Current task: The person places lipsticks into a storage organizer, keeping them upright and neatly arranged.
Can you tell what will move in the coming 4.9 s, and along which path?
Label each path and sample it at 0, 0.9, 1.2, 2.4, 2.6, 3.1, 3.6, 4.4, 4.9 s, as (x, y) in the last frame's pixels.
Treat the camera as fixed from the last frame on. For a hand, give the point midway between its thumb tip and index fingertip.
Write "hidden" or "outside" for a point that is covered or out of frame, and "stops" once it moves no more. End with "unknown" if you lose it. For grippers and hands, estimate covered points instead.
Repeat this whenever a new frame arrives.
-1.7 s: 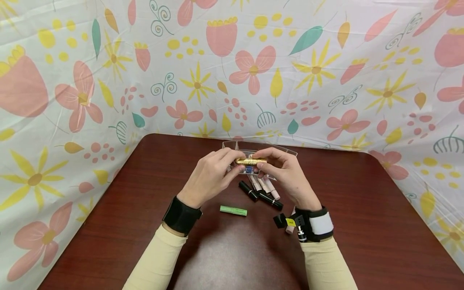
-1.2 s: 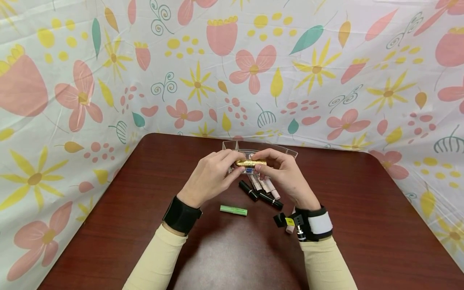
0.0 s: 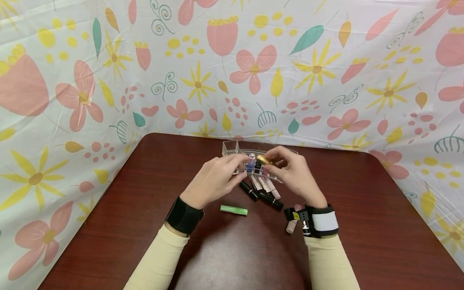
gold lipstick: (264, 160) (283, 160) (278, 163) (276, 167) (276, 167) (276, 167) (275, 168) hidden hidden
green lipstick: (234, 210) (237, 205) (236, 204) (237, 207) (237, 207) (237, 208) (243, 197) (257, 165) (260, 162)
left hand: (254, 169) (240, 211) (237, 209) (236, 208) (236, 208) (235, 210) (242, 199) (257, 167) (259, 163)
right hand: (271, 162) (289, 158) (286, 160) (282, 163) (283, 163) (283, 163) (286, 158) (268, 167) (279, 166)

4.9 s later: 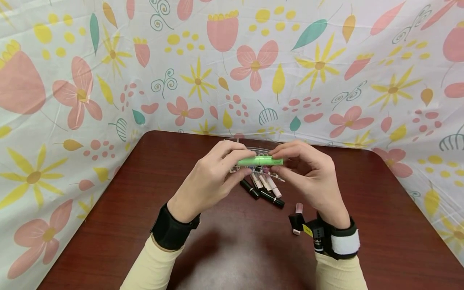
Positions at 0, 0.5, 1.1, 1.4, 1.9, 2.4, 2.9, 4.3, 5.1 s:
green lipstick: (260, 162) (263, 165) (262, 163) (262, 164) (261, 162) (262, 164) (260, 163) (260, 164) (254, 154)
right hand: (280, 165) (275, 169) (280, 168) (276, 170) (278, 167) (274, 169) (277, 167) (270, 170) (262, 163)

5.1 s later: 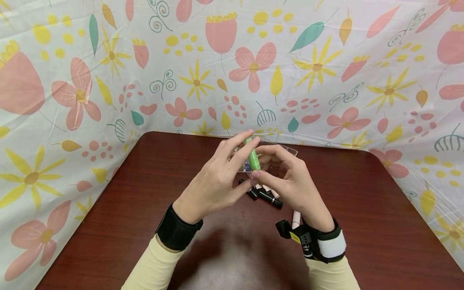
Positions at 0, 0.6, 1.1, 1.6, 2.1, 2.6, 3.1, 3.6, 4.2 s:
green lipstick: (252, 155) (259, 168) (257, 164) (259, 164) (260, 163) (260, 162) (260, 162) (262, 162) (294, 151)
left hand: (264, 159) (268, 165) (264, 163) (270, 164) (270, 165) (269, 164) (270, 165) (270, 166) (266, 163)
right hand: (260, 163) (269, 154) (269, 152) (272, 149) (273, 148) (274, 148) (271, 150) (272, 152) (302, 143)

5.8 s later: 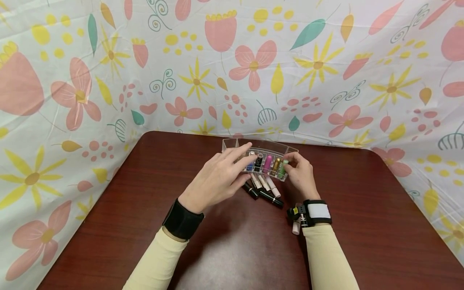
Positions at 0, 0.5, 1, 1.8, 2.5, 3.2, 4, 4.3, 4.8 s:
left hand: (260, 167) (258, 167) (256, 167) (256, 165) (253, 170) (252, 185) (250, 192) (248, 192) (246, 192)
right hand: (291, 161) (291, 161) (297, 155) (289, 153) (278, 160) (262, 190) (257, 190) (259, 190) (258, 194)

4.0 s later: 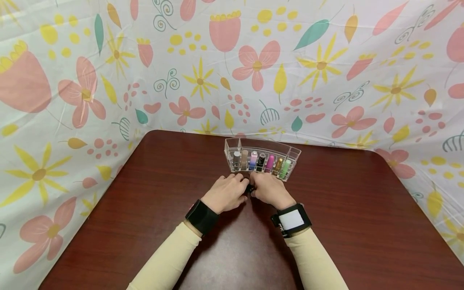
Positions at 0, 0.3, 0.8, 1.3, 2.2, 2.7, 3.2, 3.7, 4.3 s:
black lipstick with gold band: (249, 189) (248, 191) (246, 193) (246, 170) (251, 159) (251, 158) (254, 159) (254, 159) (251, 156)
left hand: (252, 192) (250, 192) (248, 191) (249, 167) (251, 155) (250, 158) (251, 157) (252, 155) (261, 152)
right hand: (260, 190) (261, 190) (260, 194) (257, 176) (267, 160) (268, 159) (267, 161) (264, 162) (257, 162)

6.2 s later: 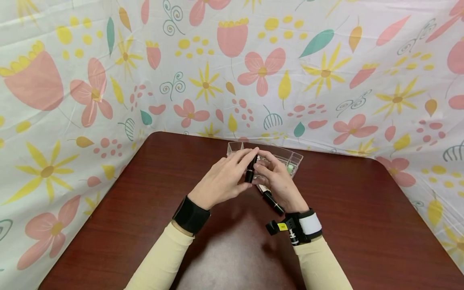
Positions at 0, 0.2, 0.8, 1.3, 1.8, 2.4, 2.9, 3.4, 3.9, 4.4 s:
black lipstick with gold band: (251, 168) (250, 169) (240, 152) (234, 144) (235, 149) (237, 153) stops
left hand: (261, 167) (262, 169) (247, 152) (243, 142) (244, 148) (245, 151) (245, 151) (267, 164) (268, 186) (260, 189)
right hand: (261, 156) (261, 156) (260, 155) (289, 162) (288, 170) (288, 169) (290, 169) (293, 167) (273, 188) (270, 194)

